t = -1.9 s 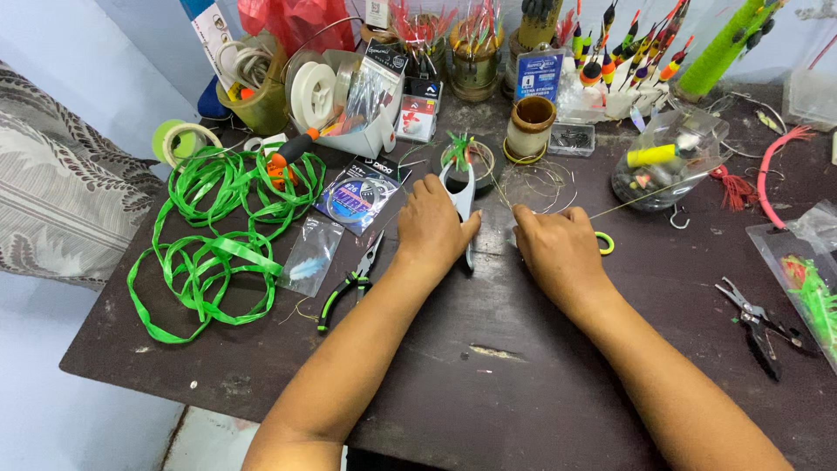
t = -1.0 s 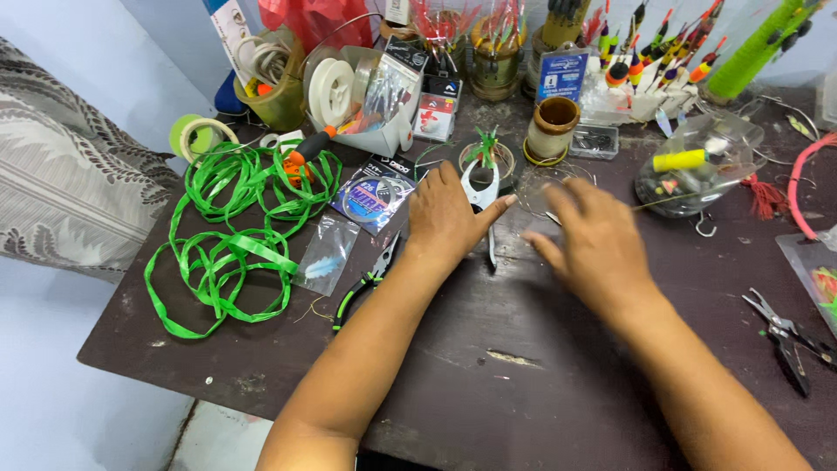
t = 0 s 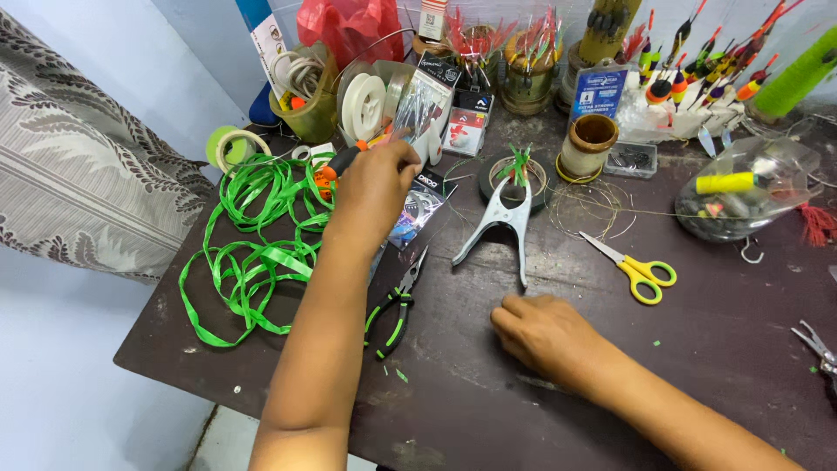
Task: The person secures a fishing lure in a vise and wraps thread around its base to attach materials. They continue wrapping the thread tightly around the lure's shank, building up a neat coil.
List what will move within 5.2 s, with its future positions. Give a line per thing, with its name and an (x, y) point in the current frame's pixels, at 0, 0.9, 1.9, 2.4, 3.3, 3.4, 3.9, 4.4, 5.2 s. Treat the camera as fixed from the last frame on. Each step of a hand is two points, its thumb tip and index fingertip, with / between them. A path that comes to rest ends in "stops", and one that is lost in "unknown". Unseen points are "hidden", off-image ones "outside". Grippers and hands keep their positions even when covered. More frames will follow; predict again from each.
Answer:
small white feather: hidden hidden hidden hidden hidden hidden hidden (523, 129) (585, 207)
left hand: (413, 167)/(416, 160) (418, 174)/(427, 176) (427, 175)/(435, 173) (433, 179)/(438, 174) (467, 129)/(468, 131) (467, 128)/(466, 132) (460, 120)/(461, 123) (524, 137)/(533, 124) (587, 249)/(584, 244)
right hand: (499, 332)/(508, 328) (496, 323)/(510, 332) (495, 324)/(509, 333) (494, 327)/(506, 333) (494, 324)/(508, 332) (494, 324)/(509, 332) (493, 324)/(509, 332) (493, 315)/(506, 320) (610, 278)/(620, 273)

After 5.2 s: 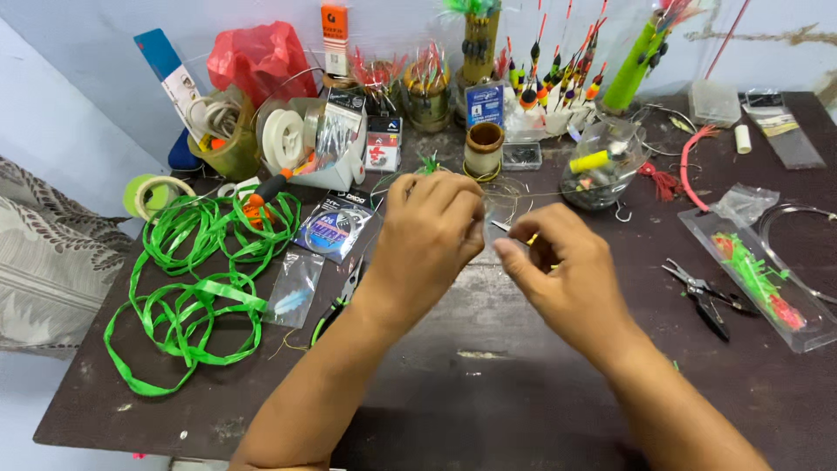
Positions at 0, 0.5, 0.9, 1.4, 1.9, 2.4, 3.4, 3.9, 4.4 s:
grey metal spring clamp: (427, 218) (427, 218) (427, 218) (427, 218) (427, 218) (427, 218) (442, 225) (470, 280) (475, 307)
green tufted fishing lure with yellow tip: (429, 166) (429, 166) (429, 166) (429, 166) (429, 166) (429, 166) (434, 169) (455, 226) (485, 261)
small white feather: (480, 193) (520, 232) (525, 247) (528, 249) (532, 251) (558, 240) (596, 218) (584, 224) (480, 291)
left hand: (483, 222)/(479, 217) (474, 238)/(487, 191) (526, 246)/(523, 251) (523, 243)/(519, 249) (531, 250)/(530, 256) (471, 192)/(476, 189) (456, 209)/(426, 192) (490, 282)/(477, 224) (503, 307)/(490, 254)
right hand: (501, 239)/(508, 234) (529, 238)/(522, 239) (534, 250)/(527, 250) (517, 267)/(546, 214) (533, 258)/(527, 249) (562, 248)/(557, 243) (604, 229)/(606, 224) (594, 233)/(595, 232) (491, 293)/(485, 285)

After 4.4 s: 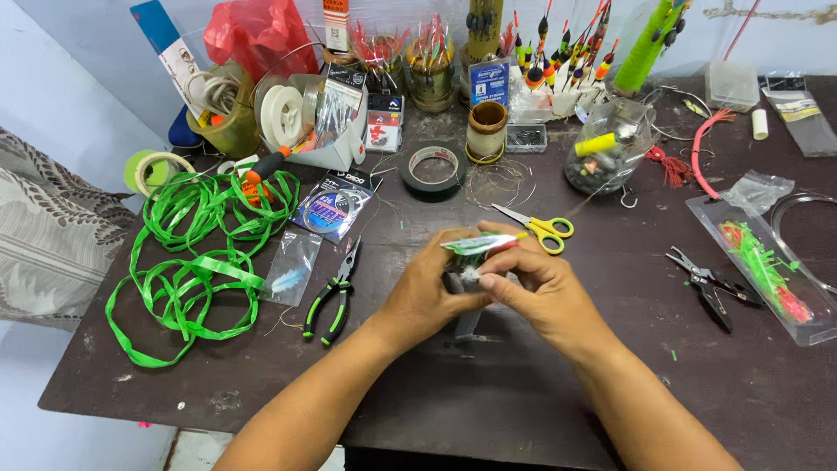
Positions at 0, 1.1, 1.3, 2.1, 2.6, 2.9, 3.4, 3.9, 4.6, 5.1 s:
grey metal spring clamp: (468, 290) (463, 301) (461, 299) (456, 305) (458, 305) (457, 305) (456, 301) (456, 294) (456, 306) (455, 311)
green tufted fishing lure with yellow tip: (480, 243) (478, 246) (476, 247) (478, 252) (479, 252) (478, 253) (476, 253) (469, 263) (459, 273) (458, 275)
small white feather: (471, 275) (448, 275) (452, 287) (462, 293) (465, 297) (463, 296) (457, 299) (456, 311) (476, 264) (477, 269)
left hand: (496, 291)/(483, 237) (442, 269)/(440, 269) (449, 282)/(445, 274) (460, 298)/(444, 278) (460, 299)/(448, 278) (460, 300)/(448, 278) (422, 304)/(421, 264) (475, 324)/(464, 275) (484, 331)/(478, 274) (464, 353)/(447, 253)
right hand: (482, 277)/(476, 268) (472, 283)/(467, 270) (475, 277)/(467, 270) (468, 293)/(464, 280) (471, 295)/(467, 283) (470, 296)/(466, 285) (470, 294)/(470, 286) (471, 310)/(470, 301) (497, 266)/(495, 261) (498, 273)/(496, 269)

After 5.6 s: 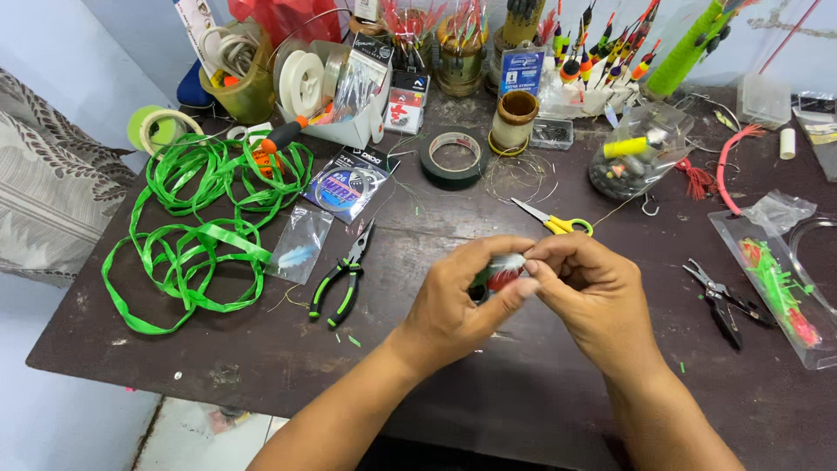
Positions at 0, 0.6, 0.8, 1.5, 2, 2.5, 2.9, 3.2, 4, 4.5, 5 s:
left hand: (542, 294)/(538, 244) (518, 262)/(517, 257) (517, 261)/(517, 257) (509, 260)/(508, 265) (510, 263)/(508, 272) (511, 257)/(509, 264) (509, 256)/(507, 262) (510, 256)/(506, 261) (515, 272)/(514, 259) (507, 260)/(511, 260) (510, 257)/(514, 257)
right hand: (524, 264)/(525, 256) (525, 266)/(526, 260) (524, 267)/(525, 261) (535, 276)/(531, 257) (529, 270)/(526, 257) (530, 262)/(526, 261) (527, 258)/(519, 259) (530, 260)/(519, 265) (521, 265)/(510, 269) (524, 267)/(520, 269) (521, 266)/(519, 265)

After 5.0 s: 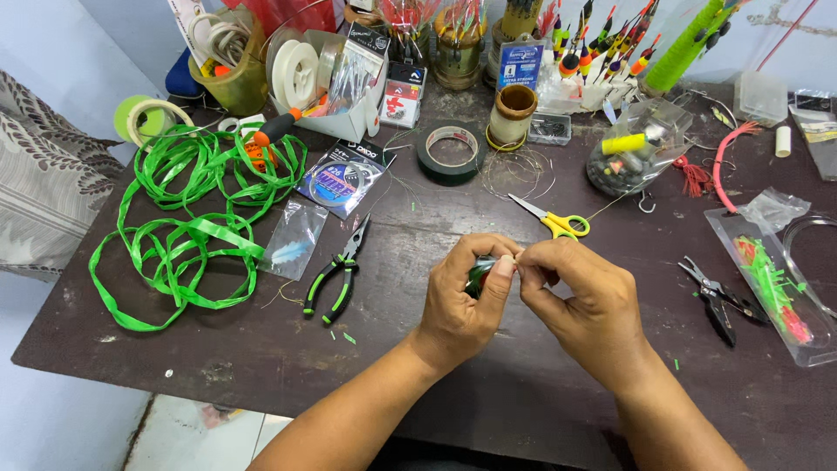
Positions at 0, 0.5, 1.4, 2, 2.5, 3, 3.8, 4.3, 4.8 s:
grey metal spring clamp: (475, 281) (473, 283) (475, 285) (495, 281) stops
green tufted fishing lure with yellow tip: (493, 264) (495, 265) (499, 267) (524, 264) (531, 265) (529, 267) (523, 269) stops
thin yellow thread: (604, 208) (604, 208) (573, 238) (600, 237) (640, 283) (648, 279) (551, 258) (550, 251) (612, 241)
left hand: (508, 255)/(512, 255) (504, 254)/(508, 261) (511, 259)/(514, 264) (534, 260)/(535, 262) (543, 259)/(541, 264) (542, 266)/(541, 261) (538, 269)/(538, 267) stops
right hand: (519, 264)/(517, 264) (534, 267)/(538, 253) (540, 254)/(555, 234) (552, 271)/(558, 255) (565, 298)/(559, 282) (563, 307)/(563, 311) (548, 250)/(573, 259) (555, 255)/(560, 271) (551, 272)/(535, 282)

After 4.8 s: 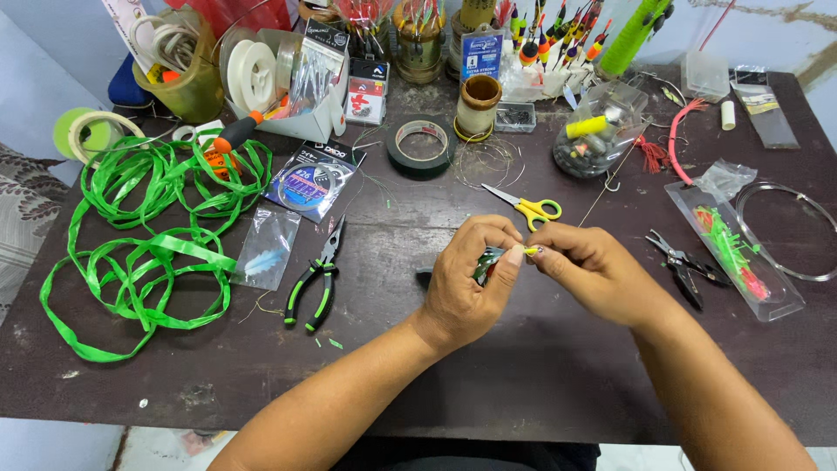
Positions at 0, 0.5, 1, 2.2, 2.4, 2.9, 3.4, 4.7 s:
thin yellow thread: (585, 218) (584, 242) (589, 253) (599, 254) (601, 254) (610, 254) (619, 214) (582, 236)
right hand: (531, 254)/(516, 266) (529, 265)/(521, 276) (518, 277)/(519, 278) (529, 280)/(527, 280) (533, 281)/(527, 281) (545, 283)/(540, 279) (538, 248)/(528, 241) (533, 272)/(522, 278)

